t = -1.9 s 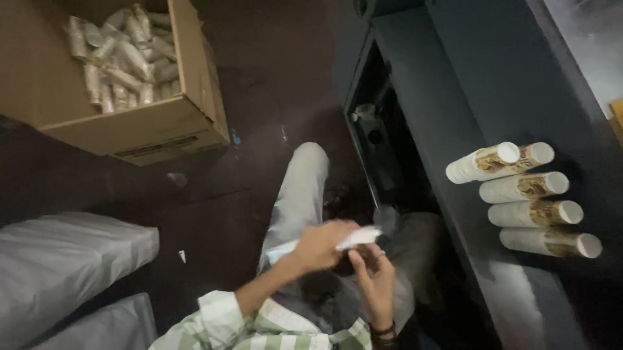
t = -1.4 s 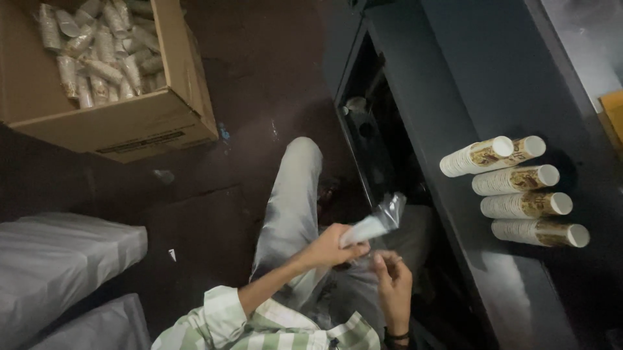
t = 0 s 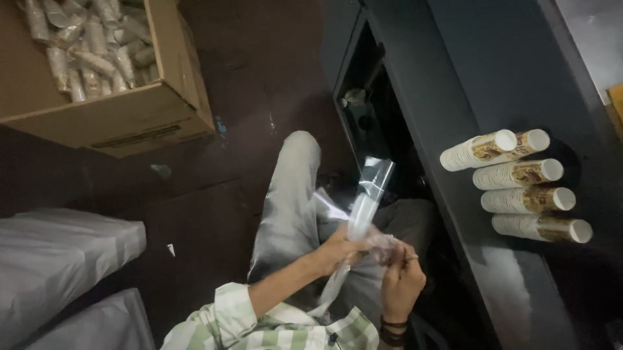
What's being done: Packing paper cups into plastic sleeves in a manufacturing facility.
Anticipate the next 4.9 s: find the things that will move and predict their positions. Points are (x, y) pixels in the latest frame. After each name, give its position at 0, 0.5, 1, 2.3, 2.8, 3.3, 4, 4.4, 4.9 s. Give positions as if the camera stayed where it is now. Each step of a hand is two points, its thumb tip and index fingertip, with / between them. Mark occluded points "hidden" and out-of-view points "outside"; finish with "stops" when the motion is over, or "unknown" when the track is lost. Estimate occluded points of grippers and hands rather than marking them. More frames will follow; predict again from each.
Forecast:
bundle of clear plastic sleeves: (358, 224) (359, 271) (494, 116) (362, 241) (334, 221) (286, 235) (375, 271) stops
short stack of paper cups: (477, 151) (477, 151) (477, 151) (345, 276) (335, 264) hidden hidden hidden hidden
clear plastic sleeve: (378, 243) (347, 288) (462, 186) (341, 278) (334, 266) hidden hidden hidden hidden
left hand: (376, 246)/(379, 244) (356, 280)/(356, 276) (522, 142)/(515, 137) (368, 263)/(371, 249) (332, 237)/(336, 227) (288, 216)/(298, 215) (381, 285)/(375, 296) stops
right hand: (396, 247)/(391, 242) (362, 281)/(354, 270) (525, 188)/(524, 189) (390, 254)/(373, 260) (388, 260)/(393, 240) outside (565, 281)/(608, 283) (565, 255)/(605, 261) (611, 289)/outside

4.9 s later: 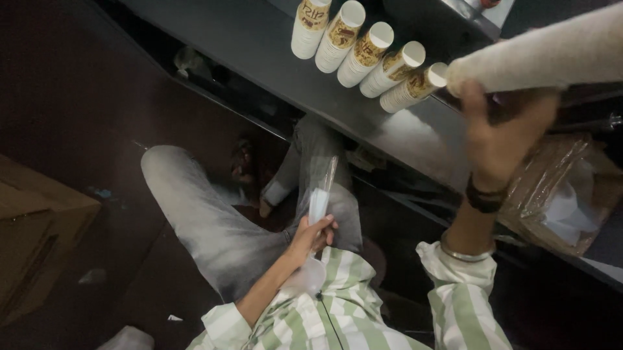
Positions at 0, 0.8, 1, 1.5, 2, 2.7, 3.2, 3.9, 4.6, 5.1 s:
bundle of clear plastic sleeves: (317, 209) (315, 210) (315, 211) (317, 212) (317, 215) (314, 209) (308, 215) (277, 203) (323, 226) (394, 108)
tall stack of paper cups: (540, 56) (469, 94) (481, 91) (501, 108) (491, 103) stops
short stack of paper cups: hidden (419, 113) (420, 114) (436, 109) (436, 109) (436, 109) (436, 109) (436, 109) (436, 109) (369, 170)
clear plastic sleeve: hidden hidden hidden hidden hidden (347, 175) (348, 203) (295, 205) (287, 234) (416, 97)
left hand: (330, 217)/(332, 227) (327, 218)/(330, 229) (327, 217)/(330, 229) (328, 219)/(332, 229) (315, 211)/(322, 210) (314, 219)/(309, 205) (321, 240)/(307, 200) (298, 209)/(301, 203) (334, 234)/(330, 235) (423, 120)/(417, 119)
right hand: (466, 91)/(522, 65) (435, 111)/(471, 87) (444, 111)/(483, 89) (479, 111)/(532, 103) (434, 154)/(479, 147) (345, 167)/(351, 146) (378, 176)/(373, 181) (317, 192)/(309, 185) (331, 241)/(326, 241) (471, 101)/(475, 98)

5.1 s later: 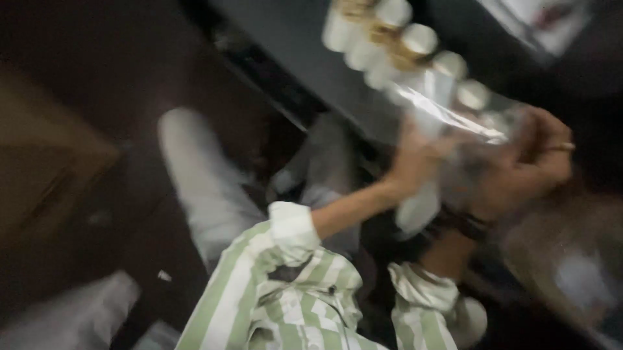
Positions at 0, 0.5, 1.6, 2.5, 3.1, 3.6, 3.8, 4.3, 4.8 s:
bundle of clear plastic sleeves: (430, 122) (330, 168) (87, 240) (264, 180) (283, 177) (281, 177) (309, 230) (399, 112) (320, 169)
short stack of paper cups: (469, 97) (469, 97) (469, 97) (469, 97) (469, 97) (469, 97) (469, 97) (469, 97) (323, 203)
short stack of paper cups: (389, 178) (325, 214) outside hidden hidden hidden hidden hidden hidden
clear plastic sleeve: (456, 115) (316, 219) outside hidden hidden hidden hidden hidden hidden
clear plastic sleeve: hidden hidden hidden (300, 190) (300, 189) (298, 198) (286, 264) (459, 133) (311, 207)
left hand: (458, 140)/(451, 137) (350, 182)/(353, 181) (63, 216)/(72, 195) (283, 208)/(289, 202) (303, 199)/(302, 183) (297, 202)/(303, 198) (311, 240)/(313, 232) (433, 133)/(438, 132) (336, 182)/(344, 178)
right hand: (513, 130)/(517, 127) (349, 193)/(340, 185) (336, 173)/(327, 166) (319, 180)/(318, 176) (308, 183)/(301, 175) (326, 193)/(322, 204) (314, 235)/(308, 229) (491, 117)/(491, 116) (353, 188)/(346, 181)

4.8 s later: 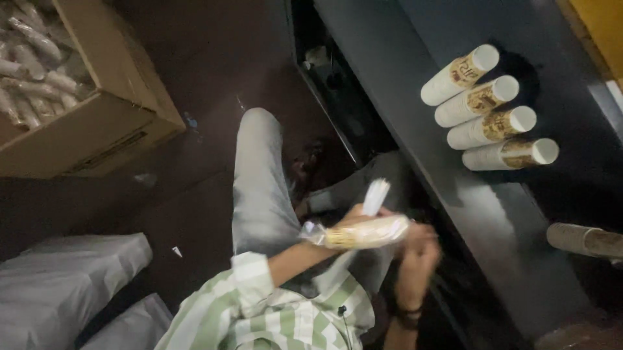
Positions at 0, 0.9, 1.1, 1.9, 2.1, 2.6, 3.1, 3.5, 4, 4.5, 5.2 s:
bundle of clear plastic sleeves: (373, 201) (308, 207) (170, 215) (331, 220) (323, 208) (326, 210) (332, 200) (332, 209) (352, 273) (479, 155) (339, 210)
short stack of paper cups: (510, 155) (510, 155) (510, 155) (510, 155) (510, 155) (510, 155) (510, 155) (510, 155) (510, 155) (510, 155) (312, 295)
short stack of paper cups: (364, 233) (323, 256) (82, 106) hidden hidden hidden hidden hidden hidden hidden hidden
clear plastic sleeve: (354, 233) (321, 259) (66, 97) hidden hidden hidden hidden hidden hidden hidden hidden
clear plastic sleeve: hidden hidden hidden (350, 233) (349, 221) (359, 216) (346, 240) (352, 262) (298, 304) (523, 164) (318, 289)
left hand: (384, 218)/(392, 217) (305, 225)/(305, 214) (140, 167)/(159, 154) (334, 240)/(339, 221) (333, 230)/(338, 228) (338, 233)/(338, 225) (346, 220)/(351, 213) (344, 231)/(347, 232) (352, 281)/(345, 274) (523, 164)/(521, 159) (353, 236)/(352, 232)
right hand: (404, 229)/(396, 220) (352, 235)/(355, 214) (399, 219)/(397, 205) (362, 220)/(359, 228) (368, 220)/(364, 220) (377, 221)/(372, 222) (364, 226)/(359, 215) (375, 225)/(366, 223) (356, 286)/(349, 271) (567, 164)/(566, 160) (341, 255)/(332, 266)

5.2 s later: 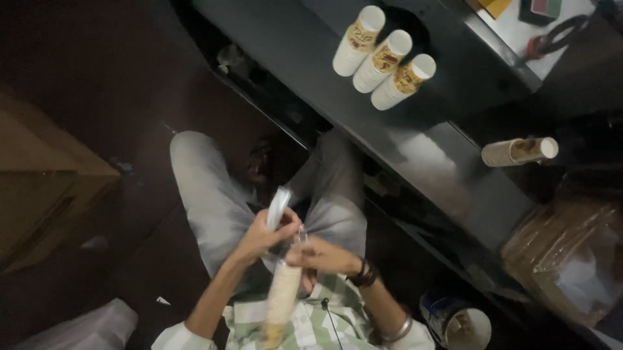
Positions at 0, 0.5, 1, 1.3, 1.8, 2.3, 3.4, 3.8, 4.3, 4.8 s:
bundle of clear plastic sleeves: (278, 209) (278, 219) (207, 245) (269, 219) (255, 206) (262, 211) (272, 212) (314, 263) (344, 109) (293, 196)
short stack of paper cups: (281, 301) (294, 268) hidden hidden hidden hidden hidden hidden hidden hidden
short stack of paper cups: (403, 83) (403, 83) (403, 83) (403, 83) (403, 83) (403, 83) (403, 83) (403, 83) (403, 83) (291, 229)
clear plastic sleeve: (283, 294) (292, 269) hidden hidden hidden hidden hidden hidden hidden hidden
clear plastic sleeve: hidden hidden hidden hidden (283, 213) (289, 216) (289, 236) (301, 286) (403, 100) (286, 232)
left hand: (299, 229)/(299, 225) (284, 231)/(284, 214) (200, 226)/(192, 203) (271, 232)/(259, 194) (272, 227)/(277, 226) (276, 230)/(277, 210) (285, 228)/(290, 225) (309, 270)/(302, 268) (378, 105)/(384, 101) (309, 205)/(315, 199)
right hand: (294, 253)/(290, 266) (290, 228)/(291, 209) (280, 216)/(274, 207) (269, 230)/(272, 213) (302, 207)/(301, 211) (303, 206)/(304, 210) (318, 208)/(307, 218) (318, 268)/(314, 254) (430, 82)/(435, 80) (318, 204)/(312, 198)

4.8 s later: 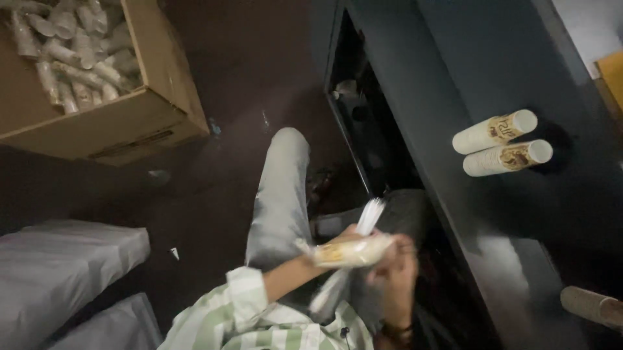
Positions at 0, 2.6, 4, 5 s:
bundle of clear plastic sleeves: (364, 226) (322, 229) (380, 247) (346, 245)
tall stack of paper cups: hidden hidden (512, 287) (610, 212)
left hand: (376, 242)/(381, 240) (342, 200)/(351, 206) (389, 245)/(398, 263) (366, 220)/(373, 229)
right hand: (395, 246)/(388, 237) outside (423, 273)/(449, 261) (539, 206)/(602, 215)

